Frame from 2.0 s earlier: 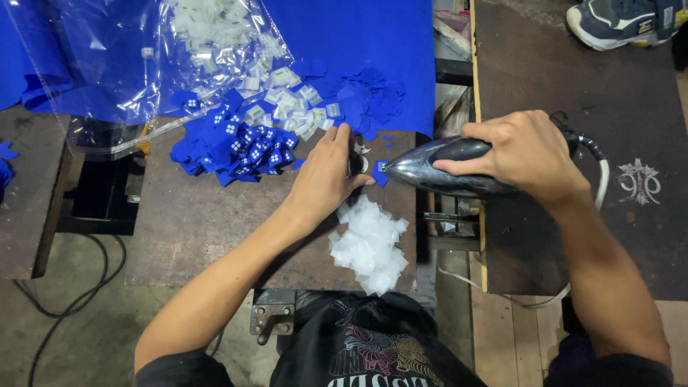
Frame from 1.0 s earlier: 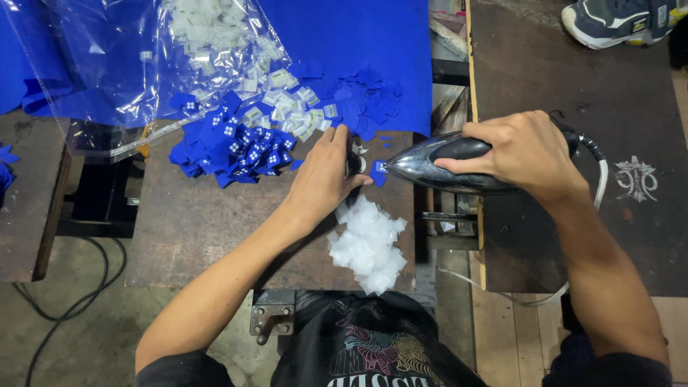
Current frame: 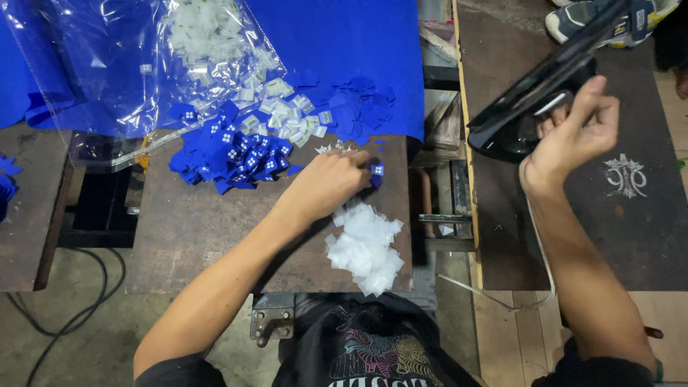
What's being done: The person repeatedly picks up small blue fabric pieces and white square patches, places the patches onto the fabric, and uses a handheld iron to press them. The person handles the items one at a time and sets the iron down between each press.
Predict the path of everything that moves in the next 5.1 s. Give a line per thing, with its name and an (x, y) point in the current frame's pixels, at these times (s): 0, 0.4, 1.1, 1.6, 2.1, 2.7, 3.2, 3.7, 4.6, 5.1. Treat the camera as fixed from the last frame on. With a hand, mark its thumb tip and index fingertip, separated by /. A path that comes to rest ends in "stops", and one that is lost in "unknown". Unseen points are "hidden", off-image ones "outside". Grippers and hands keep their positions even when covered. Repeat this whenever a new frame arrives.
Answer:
black clothes iron: (543, 99) (555, 113) stops
small blue fabric piece: (376, 175) (377, 172) (380, 153) (382, 146) (389, 145) (357, 126) hidden hidden hidden hidden
small white square patch: (378, 170) (378, 167) (377, 149) (380, 139) (386, 139) (384, 158) hidden hidden hidden hidden
left hand: (366, 181)/(356, 182) (352, 183)/(351, 188) (374, 166)/(368, 171) (377, 148)/(377, 138) (381, 146)/(384, 136) (345, 130)/(351, 112) (216, 133)/(222, 125) (257, 102)/(266, 94) (240, 70)/(245, 87) (246, 73)/(247, 83)
right hand: (598, 85)/(578, 117) (607, 121)/(586, 125) (385, 143)/(388, 129) (384, 146)/(389, 137) (393, 142)/(393, 132) (384, 159)/(383, 157) (363, 213)/(366, 215) (368, 190)/(367, 190) (379, 170)/(370, 163) (380, 171)/(371, 163)

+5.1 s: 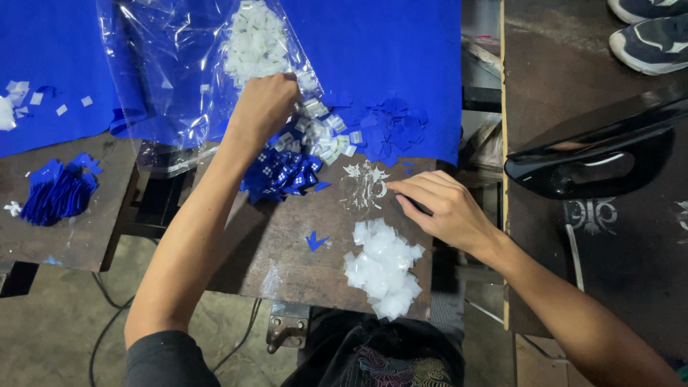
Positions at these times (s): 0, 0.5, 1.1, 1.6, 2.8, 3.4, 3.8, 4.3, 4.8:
small white square patch: hidden hidden hidden (397, 166) (425, 167) (419, 171) (404, 181) (400, 180) (394, 192)
left hand: (286, 95)/(285, 104) (285, 103)/(290, 106) (298, 106)/(300, 105) (387, 176)/(396, 167) (374, 142)/(378, 129) (389, 208)/(393, 206) (399, 183)/(402, 168) (392, 182)/(395, 171) (383, 213)/(381, 185)
right hand: (399, 196)/(390, 187) (398, 195)/(388, 188) (398, 197)/(388, 188) (412, 179)/(408, 167) (429, 168)/(427, 156) (422, 172)/(419, 157) (406, 181)/(405, 162) (399, 184)/(398, 182) (396, 194)/(392, 187)

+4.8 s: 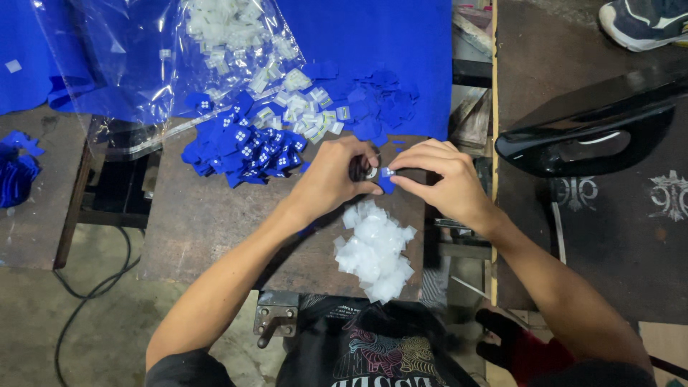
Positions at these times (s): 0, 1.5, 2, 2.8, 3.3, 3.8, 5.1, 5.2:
black clothes iron: (591, 131) (591, 131) (591, 131) (591, 131) (594, 132) (528, 144) (477, 173) (479, 175)
left hand: (377, 195)/(375, 165) (379, 195)/(374, 169) (379, 195)/(374, 169) (383, 197)/(375, 155) (380, 197)/(358, 157) (377, 196)/(350, 155) stops
right hand: (392, 176)/(389, 167) (389, 176)/(389, 172) (389, 177)/(389, 171) (620, 122)/(602, 113) (638, 150)/(637, 146) (517, 115)/(556, 106) (443, 168)/(480, 154) (444, 170)/(483, 158)

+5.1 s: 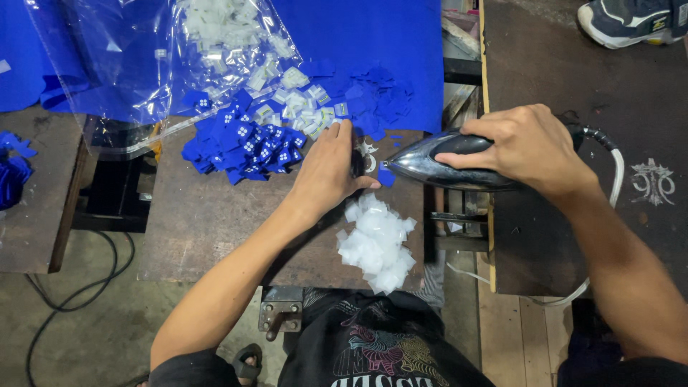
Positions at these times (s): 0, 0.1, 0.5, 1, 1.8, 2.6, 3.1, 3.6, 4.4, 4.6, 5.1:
black clothes iron: (475, 162) (478, 164) (478, 161) (478, 162) (542, 106) (589, 106) (587, 113) stops
small white square patch: (385, 166) (385, 166) (385, 166) (385, 166) (385, 166) (391, 166) (392, 165) (405, 136) (404, 140) (416, 141) (396, 167)
small blue fabric piece: (386, 175) (386, 175) (386, 175) (386, 175) (386, 175) (391, 172) (393, 172) (405, 143) (405, 149) (404, 145) (377, 123)
left hand: (377, 189)/(350, 144) (377, 189)/(351, 145) (377, 189)/(350, 146) (377, 188)/(350, 147) (379, 190)/(357, 153) (383, 181)/(369, 187) (379, 180)/(371, 183) (399, 154)/(393, 154) (405, 151)/(408, 137) (402, 150)/(406, 135) (364, 122)/(372, 112)
right hand: (443, 158)/(479, 144) (445, 160)/(481, 147) (446, 158)/(484, 148) (446, 159)/(489, 148) (552, 73)/(576, 73) (648, 108)/(616, 126) (575, 157)/(604, 146) (410, 142)/(424, 122) (417, 142)/(415, 134) (427, 137)/(421, 130) (400, 169)/(400, 170)

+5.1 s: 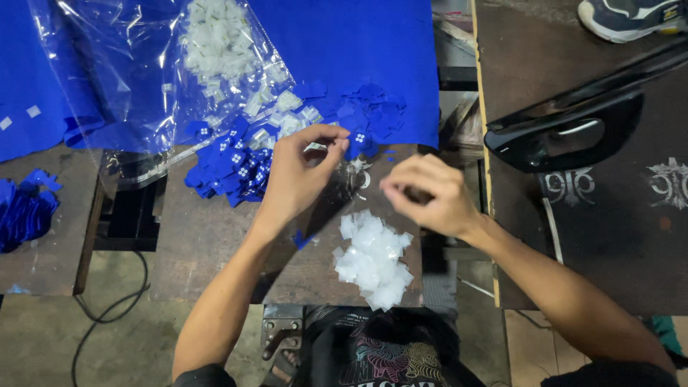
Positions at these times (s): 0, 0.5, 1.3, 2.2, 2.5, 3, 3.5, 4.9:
left hand: (344, 145)/(351, 135) (221, 157)/(227, 147) (244, 140)/(247, 137) (282, 101)/(265, 101) (277, 99)/(280, 101) (280, 109)/(274, 102) (286, 108)/(283, 104) (398, 161)/(400, 147)
right hand: (383, 189)/(383, 189) (369, 236)/(380, 240) (361, 244)/(368, 242) (374, 220)/(368, 223) (375, 219)/(369, 221) (375, 217)/(369, 221) (377, 216)/(369, 219) (403, 158)/(404, 154)

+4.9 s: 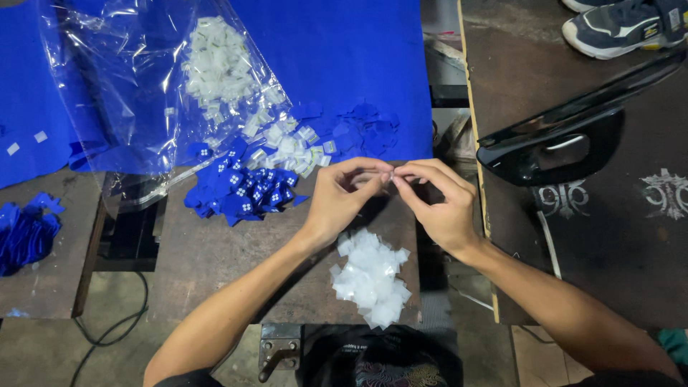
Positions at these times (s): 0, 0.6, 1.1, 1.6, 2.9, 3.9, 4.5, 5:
small white square patch: (391, 175) (389, 179) (406, 164) (411, 163) (392, 180) (377, 200) stops
small blue fabric piece: hidden hidden hidden (396, 150) (377, 208) stops
left hand: (392, 179)/(393, 165) (387, 184)/(385, 168) (379, 162)/(386, 146) (368, 155)/(392, 136) (373, 199)/(379, 183) (367, 214)/(367, 201) (367, 215)/(366, 202) (373, 215)/(361, 207)
right hand: (396, 176)/(396, 172) (386, 186)/(388, 185) (407, 174)/(409, 173) (415, 171)/(415, 168) (396, 189)/(394, 185) (378, 205)/(376, 197) (385, 195)/(378, 187) (556, 143)/(599, 158)

